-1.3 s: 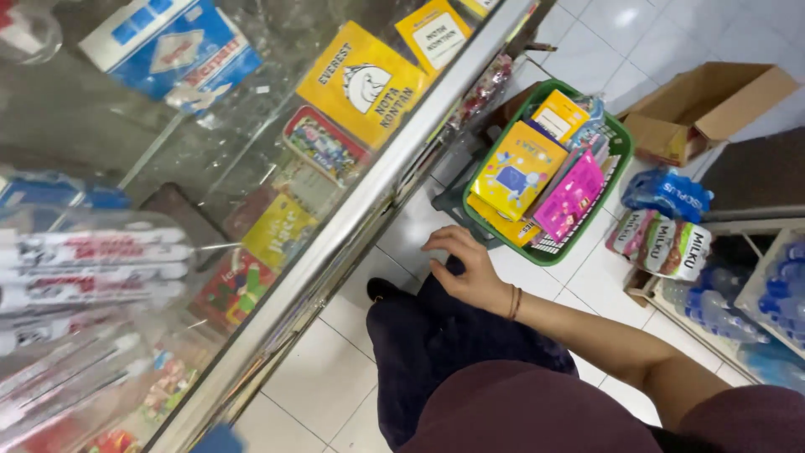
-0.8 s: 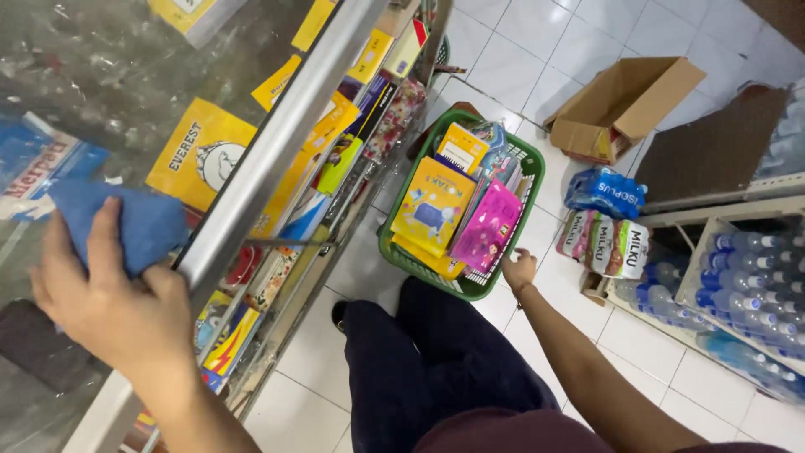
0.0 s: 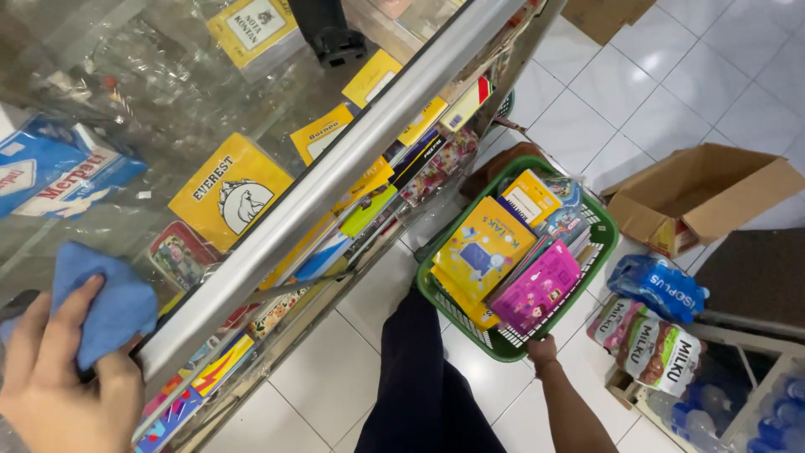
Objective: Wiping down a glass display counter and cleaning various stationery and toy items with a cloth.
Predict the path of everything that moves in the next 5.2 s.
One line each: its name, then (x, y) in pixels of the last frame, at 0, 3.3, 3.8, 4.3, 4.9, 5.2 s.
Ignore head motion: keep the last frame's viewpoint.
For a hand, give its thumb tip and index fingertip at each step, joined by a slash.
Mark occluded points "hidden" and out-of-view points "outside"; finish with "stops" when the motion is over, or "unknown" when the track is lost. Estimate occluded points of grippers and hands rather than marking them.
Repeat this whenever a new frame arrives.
blue cloth: (103, 302) (90, 362) (90, 362) (88, 351) (104, 358) (189, 256)
green basket of stationery: (516, 255) (532, 235) stops
black barcode scanner: (327, 28) outside outside outside stops
left hand: (97, 352)/(92, 305) outside outside (65, 418)/(16, 413) outside (11, 328)/outside

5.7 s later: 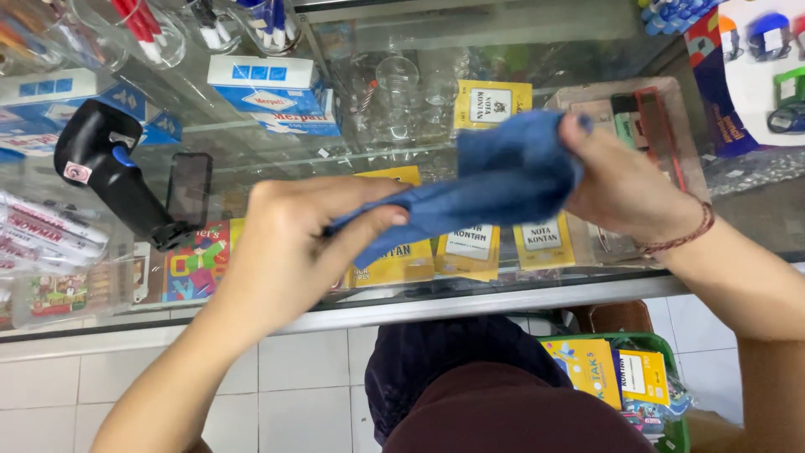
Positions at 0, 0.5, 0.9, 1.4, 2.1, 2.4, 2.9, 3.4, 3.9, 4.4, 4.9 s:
blue cloth: (484, 186) (456, 204) (448, 191) (415, 17) (537, 16) (580, 13) (585, 193) (579, 203) (503, 8) (511, 196) (448, 163)
left hand: (395, 220)/(398, 188) (406, 251)/(407, 199) (457, 239)/(460, 185) (412, 54)/(394, 9) (557, 47)/(570, 1) (589, 36)/(613, 4) (592, 254)/(621, 224) (557, 232)/(598, 203) (510, 37)/(529, 2) (478, 239)/(501, 209) (427, 205)/(443, 165)
right hand: (564, 129)/(519, 141) (550, 189)/(542, 129) (490, 226)/(473, 174) (420, 53)/(406, 2) (579, 42)/outside (611, 37)/(624, 4) (664, 264)/(641, 212) (610, 244)/(610, 196) (527, 41)/outside (556, 227)/(524, 192) (487, 184)/(453, 147)

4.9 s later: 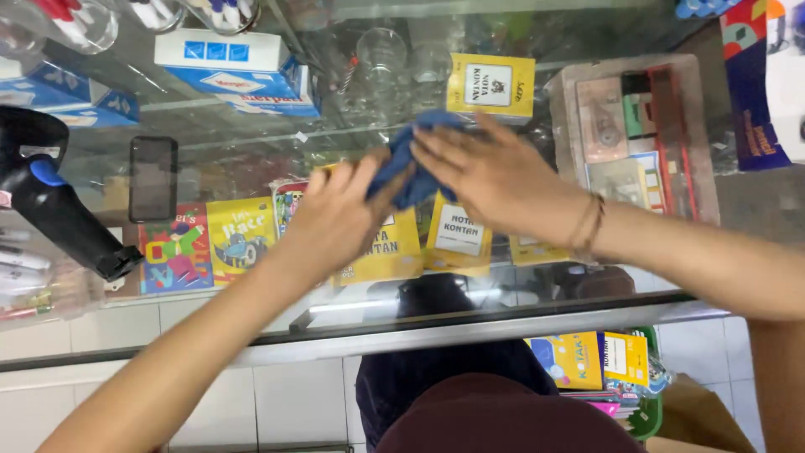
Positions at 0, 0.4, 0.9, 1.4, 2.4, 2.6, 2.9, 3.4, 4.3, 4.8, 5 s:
blue cloth: (418, 157) (352, 3) (331, 152) (361, 347) (657, 293) (594, 298) (422, 324) (257, 349) (562, 327) (282, 373) (130, 434)
left hand: (390, 211)/(407, 167) (360, 32)/outside (319, 232)/(322, 190) (340, 401)/(359, 366) (586, 353)/(597, 329) (524, 360)/(537, 338) (364, 366)/(394, 349) (208, 385)/(225, 366) (533, 369)/(553, 343) (289, 400)/(271, 321) outside/(125, 374)
right hand: (457, 187)/(417, 146) (376, 27)/outside (396, 180)/(330, 160) (431, 367)/(378, 349) (603, 283)/(614, 274) (544, 285)/(556, 279) (419, 319)/(416, 302) (302, 370)/(280, 361) (523, 359)/(586, 337) (397, 433)/(360, 366) (240, 373)/(150, 317)

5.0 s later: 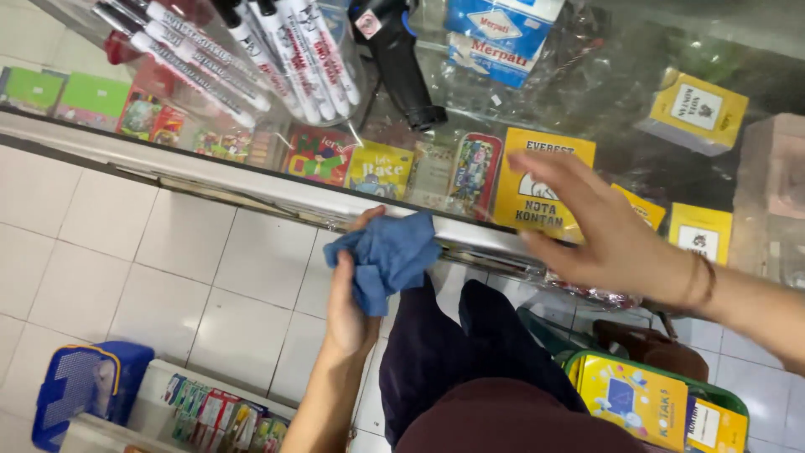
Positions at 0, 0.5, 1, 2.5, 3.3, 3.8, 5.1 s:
blue cloth: (384, 255) (274, 235) (172, 183) (569, 298) (523, 228) (523, 232) (519, 211)
clear cup full of permanent markers: (299, 57) (277, 41) (320, 119) (695, 244) (674, 253) (655, 195) (671, 232)
left hand: (348, 256)/(380, 213) (247, 255)/(271, 220) (248, 196)/(150, 157) (591, 339)/(586, 274) (547, 282)/(542, 203) (535, 235)/(546, 195) (526, 213)/(554, 198)
right hand: (520, 236)/(515, 153) (284, 98)/outside (342, 174)/(375, 30) (769, 226)/outside (746, 233)/(719, 136) (631, 289)/(667, 183) (618, 298)/(681, 234)

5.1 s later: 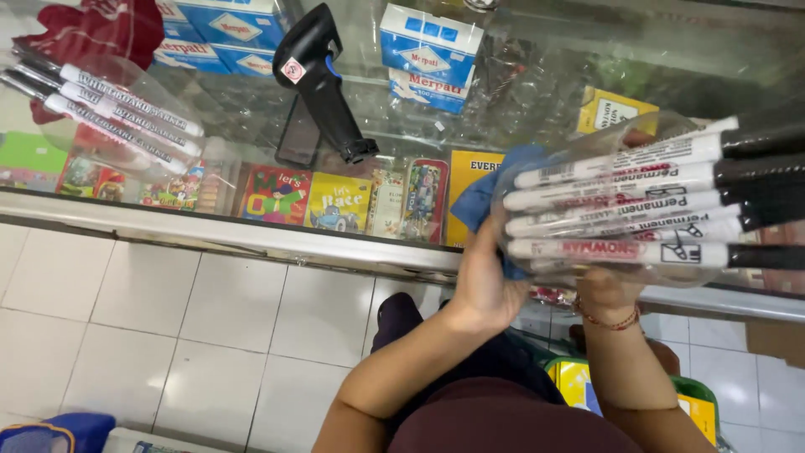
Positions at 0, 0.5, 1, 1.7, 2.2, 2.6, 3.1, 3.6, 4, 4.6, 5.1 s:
blue cloth: (497, 201) (477, 197) (420, 161) (420, 161) (420, 161) (420, 161) (534, 209) (583, 259) (537, 225) (595, 243) (578, 217)
clear cup full of permanent markers: (635, 204) (671, 97) outside outside outside stops
clear cup with three whiteboard markers: (119, 113) (119, 113) (119, 113) (101, 111) (247, 81) (538, 172) (595, 223) (710, 241) (750, 256) (689, 213) (643, 274)
left hand: (503, 204)/(527, 187) (466, 239)/(490, 174) (384, 132)/(341, 72) (167, 126)/(29, 84) (289, 149)/(181, 79) (420, 175)/(394, 89) (550, 258)/(511, 142) (588, 306)/(613, 311) (541, 273)/(542, 222) (607, 311)/(618, 273) (562, 284)/(568, 187)
right hand: (597, 273)/(643, 206) (664, 131)/(697, 78) outside (533, 3)/outside (532, 84)/outside (535, 255)/(567, 96) (631, 227)/(626, 164) (744, 222)/(764, 180) (793, 285)/outside (658, 316)/outside (778, 358)/(718, 213)

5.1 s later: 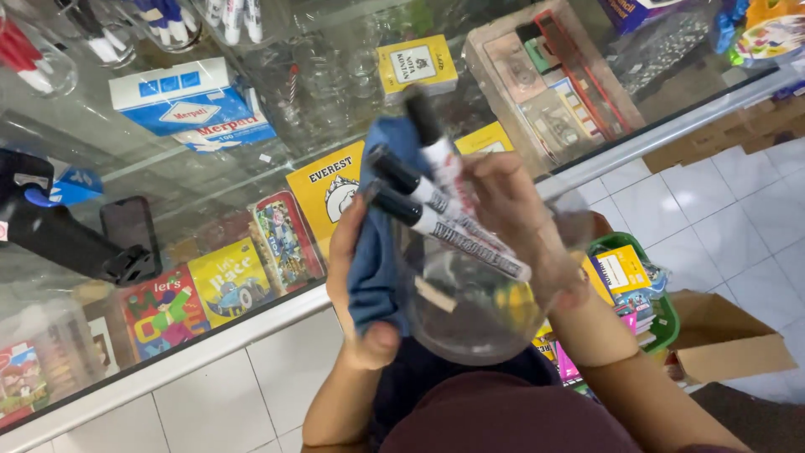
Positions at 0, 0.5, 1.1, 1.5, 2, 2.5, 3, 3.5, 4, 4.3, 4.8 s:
blue cloth: (380, 233) (388, 259) (428, 254) (372, 296) (206, 229) (228, 224) (240, 241) stops
clear cup with three whiteboard markers: (468, 245) (457, 212) (442, 262) (420, 242) (431, 15) outside outside outside stops
red striped cloth: outside outside outside outside outside outside outside outside (367, 225) (346, 127) (447, 7)
left hand: (383, 324)/(361, 205) (442, 306)/(421, 284) (348, 241)/(399, 210) (312, 271)/(347, 252) (262, 245)/(211, 195) (283, 247)/(246, 198) (131, 267)/(41, 229) outside (415, 285)/(412, 218) (435, 172)/(417, 112) (508, 43)/outside
right hand: (584, 276)/(495, 153) (467, 302)/(484, 130) (425, 327)/(472, 171) (419, 311)/(451, 172) (435, 79)/outside outside (344, 6)/outside (387, 17)/outside (427, 115)/(413, 48) (482, 96)/(463, 55) (498, 34)/outside

